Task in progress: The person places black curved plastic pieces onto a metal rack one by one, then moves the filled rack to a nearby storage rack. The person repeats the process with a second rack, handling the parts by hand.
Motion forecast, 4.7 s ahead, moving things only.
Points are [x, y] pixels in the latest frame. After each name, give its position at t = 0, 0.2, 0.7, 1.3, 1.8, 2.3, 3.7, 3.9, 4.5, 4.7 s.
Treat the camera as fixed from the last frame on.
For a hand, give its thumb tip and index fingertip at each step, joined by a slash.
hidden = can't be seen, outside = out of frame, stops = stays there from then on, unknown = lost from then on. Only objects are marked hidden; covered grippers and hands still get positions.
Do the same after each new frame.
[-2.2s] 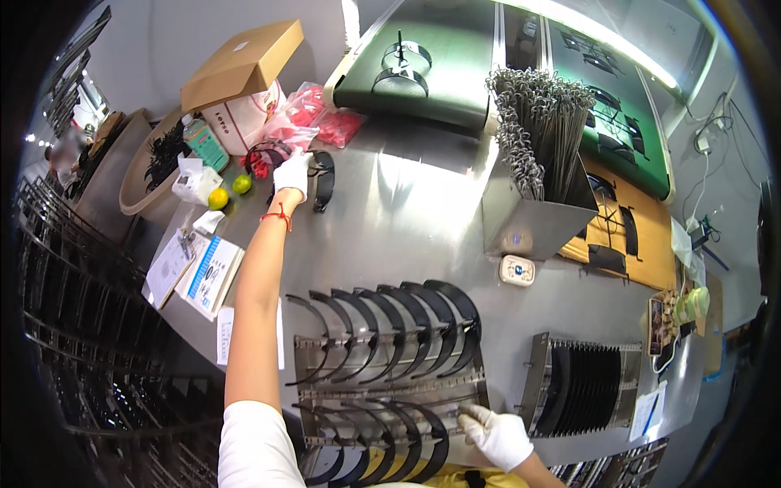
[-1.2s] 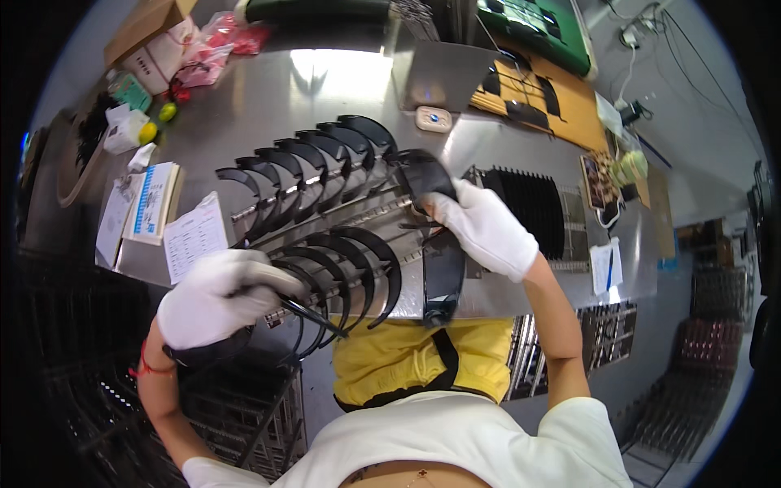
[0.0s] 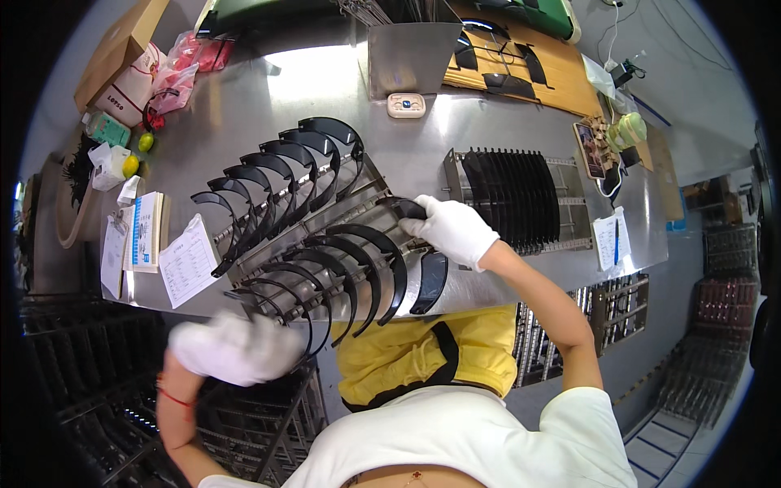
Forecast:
thin metal rod: hidden hidden hidden outside [147, 349] [200, 353] [264, 325] [272, 325] [277, 318] [271, 317]
black curved plastic lens: [421, 244] [423, 247] [421, 251] [418, 262] hidden hidden hidden hidden hidden hidden
left hand: [273, 342]/[277, 327] [72, 139]/[50, 110] [347, 16]/[336, 14] outside [106, 385]/[104, 380] [173, 358]/[185, 355] [244, 327]/[256, 327] [246, 330]/[257, 331] [260, 316]/[274, 322] [223, 333]/[239, 331]
right hand: [405, 225]/[418, 211] [405, 224]/[420, 215] [417, 209]/[438, 210] [380, 225]/[398, 214] [330, 299]/[288, 291] [312, 294]/[281, 286] [312, 299]/[274, 295] [310, 304]/[271, 301] [307, 301]/[275, 297] [325, 284]/[290, 281]

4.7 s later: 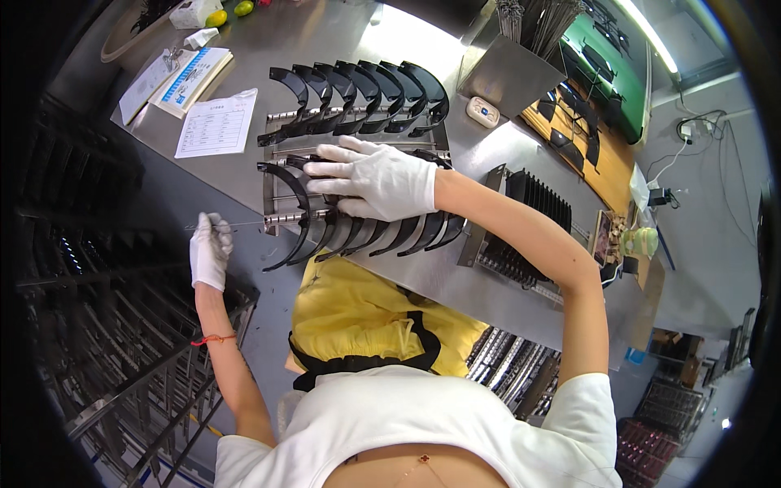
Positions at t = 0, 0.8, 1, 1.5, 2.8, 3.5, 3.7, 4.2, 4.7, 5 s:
thin metal rod: [256, 222] [272, 221] [270, 226] [273, 220] hidden hidden hidden hidden hidden hidden
thin metal rod: hidden hidden hidden hidden hidden [493, 10] outside [187, 90] [214, 96] [222, 109]
left hand: [202, 211]/[217, 218] [244, 212]/[265, 225] [218, 219]/[232, 220] [274, 235]/[255, 220] outside [497, 7]/[479, 7] outside [123, 58]/[136, 63] [180, 80]/[196, 85] [196, 99]/[211, 102]
right hand: [343, 207]/[312, 186] [367, 205]/[339, 180] [393, 200]/[368, 172] [398, 206]/[373, 167] [362, 97]/[357, 70] [367, 98]/[361, 71] [368, 96]/[362, 70] [339, 93]/[329, 68] [322, 102]/[312, 79] [324, 100]/[311, 79]

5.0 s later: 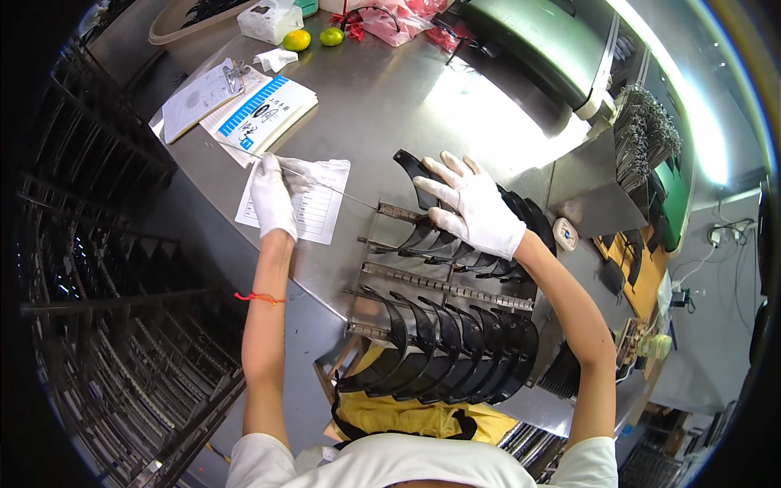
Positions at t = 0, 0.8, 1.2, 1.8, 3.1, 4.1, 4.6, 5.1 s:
metal slotted rack: [447, 285] [447, 285] [447, 285] [447, 285] [444, 292] [442, 273] [437, 256] [432, 242]
thin metal rod: [299, 176] [339, 201] [349, 200] [342, 200] [373, 216] hidden hidden hidden
black curved plastic lens: [503, 354] [503, 354] [503, 354] [503, 354] [503, 354] [503, 354] [503, 354] [497, 325]
black curved plastic lens: [525, 354] [525, 354] [525, 354] [525, 354] [525, 354] [525, 354] [525, 354] [517, 331]
left hand: [267, 153]/[285, 162] [312, 182]/[328, 194] [336, 185]/[344, 202] [331, 187]/[340, 205] [352, 218]/[355, 207] [372, 208]/[378, 178] [252, 246]/[254, 231] [387, 320]/[394, 306]
right hand: [435, 213]/[422, 180] [435, 214]/[422, 179] [430, 215]/[420, 175] [430, 214]/[419, 178] [532, 222]/[529, 213] [541, 218]/[533, 211] [567, 234]/[563, 226] [499, 351]/[510, 343]

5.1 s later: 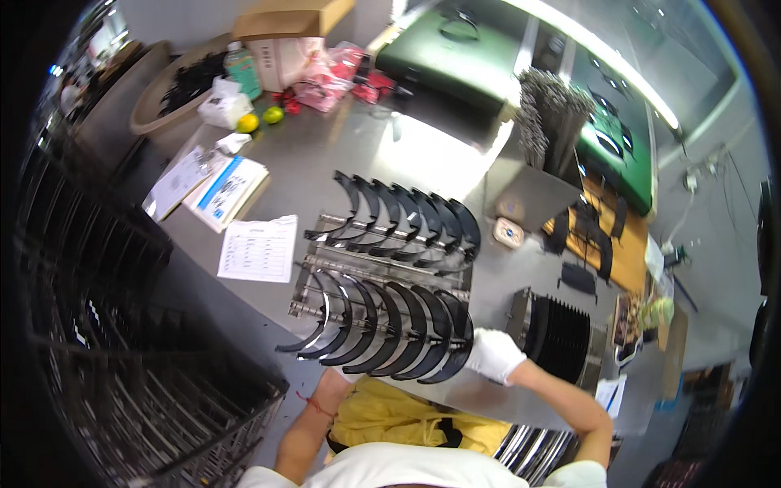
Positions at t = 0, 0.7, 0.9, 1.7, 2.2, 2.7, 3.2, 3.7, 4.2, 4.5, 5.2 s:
metal slotted rack: [384, 274] [170, 269] [112, 240] [336, 228] [329, 227] [329, 227] [329, 227] [329, 227] [329, 227] [304, 235] hidden
tall metal storage trolley: [153, 390] [153, 390] [153, 390] [153, 390] hidden [75, 413] [124, 454] outside hidden hidden hidden
left hand: [354, 348]/[360, 335] [145, 283]/[155, 272] [94, 276]/[96, 273] [332, 228]/[320, 214] [49, 315]/[48, 331] [53, 331]/[59, 336] [75, 422]/[87, 424] unknown
right hand: [461, 360]/[474, 352] [417, 427]/[417, 422] [389, 435]/[392, 430] [352, 393]/[349, 384] [347, 368]/[332, 360] [345, 366]/[328, 357] [347, 367]/[332, 358] [349, 367]/[330, 358] [358, 361]/[343, 357] [345, 372]/[330, 370] [346, 363]/[333, 362]

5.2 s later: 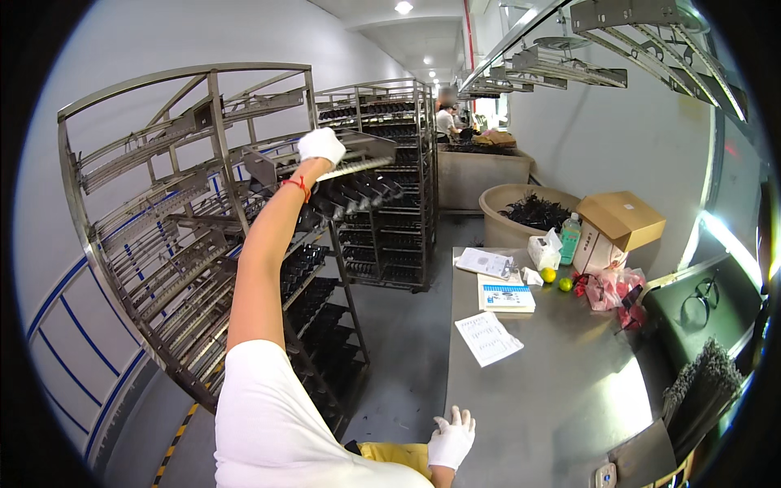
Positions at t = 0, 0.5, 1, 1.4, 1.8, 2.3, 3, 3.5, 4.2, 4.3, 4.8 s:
metal slotted rack: [323, 161] [279, 151] [271, 158] hidden hidden hidden hidden hidden hidden hidden hidden
metal slotted rack: [250, 107] [250, 107] [255, 112] [356, 117] [515, 391] [511, 423] [527, 421] stops
black curved plastic lens: hidden hidden hidden hidden [641, 319] [644, 334] [562, 344] [486, 373] [540, 366] [537, 367] [536, 354]
black curved plastic lens: hidden hidden hidden hidden [629, 290] [629, 299] [508, 310] [485, 324] [470, 309] [480, 310] [562, 351]
black plastic sprue: hidden hidden hidden hidden [628, 311] [632, 322] [519, 341] [474, 351] [435, 321] [442, 320] [486, 336]
left hand: [335, 144]/[332, 144] [280, 134]/[275, 133] [243, 106]/[246, 107] [388, 124]/[384, 127] [520, 395]/[512, 392] [522, 429]/[507, 426] [513, 335]/[526, 337] [475, 342]/[480, 362] [427, 316]/[435, 327] [433, 315]/[443, 327] [476, 352]/[483, 349]
right hand: [441, 430]/[439, 420] [439, 433]/[441, 422] [442, 436]/[442, 424] [448, 432]/[450, 423] [622, 391]/[628, 386] [645, 329]/[647, 330] [529, 373]/[537, 366] [503, 385]/[510, 372] [547, 356]/[544, 373] [542, 357]/[543, 377] [570, 364]/[569, 372]

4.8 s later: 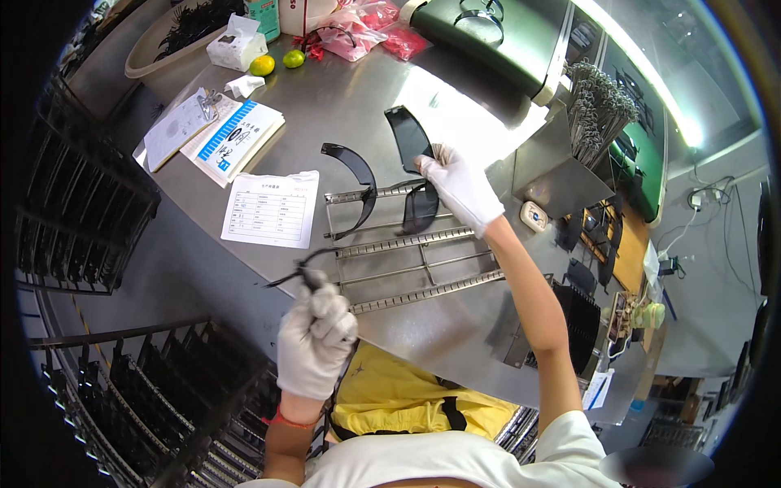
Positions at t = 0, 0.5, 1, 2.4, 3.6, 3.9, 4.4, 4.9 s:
metal slotted rack: [417, 244] [417, 244] [417, 244] [417, 244] [417, 244] [429, 233] [432, 245] [465, 238]
black curved plastic lens: [417, 168] [375, 184] [385, 179] [385, 179] [385, 179] [385, 179] [385, 179] hidden
black curved plastic lens: [478, 27] [478, 27] [474, 22] [416, 174] [405, 175] [405, 175] [405, 175] hidden
black curved plastic lens: [482, 7] [482, 7] [481, 4] [235, 335] [413, 178] [434, 174] [434, 174] hidden
black plastic sprue: [484, 12] [484, 12] [478, 12] [304, 338] [146, 385] hidden hidden hidden
left hand: [308, 285]/[313, 275] [117, 106]/[85, 99] [267, 241]/[262, 232] [290, 327]/[321, 327] [109, 206]/[45, 209] [376, 196]/[368, 185] [425, 290]/[417, 278] [457, 308]/[463, 296]
right hand: [418, 161]/[421, 167] [375, 170]/[384, 183] [458, 41]/[473, 19] [420, 168]/[419, 177] [406, 164]/[410, 163] [477, 171]/[481, 170] [632, 257]/[625, 263] [621, 193]/[641, 191]

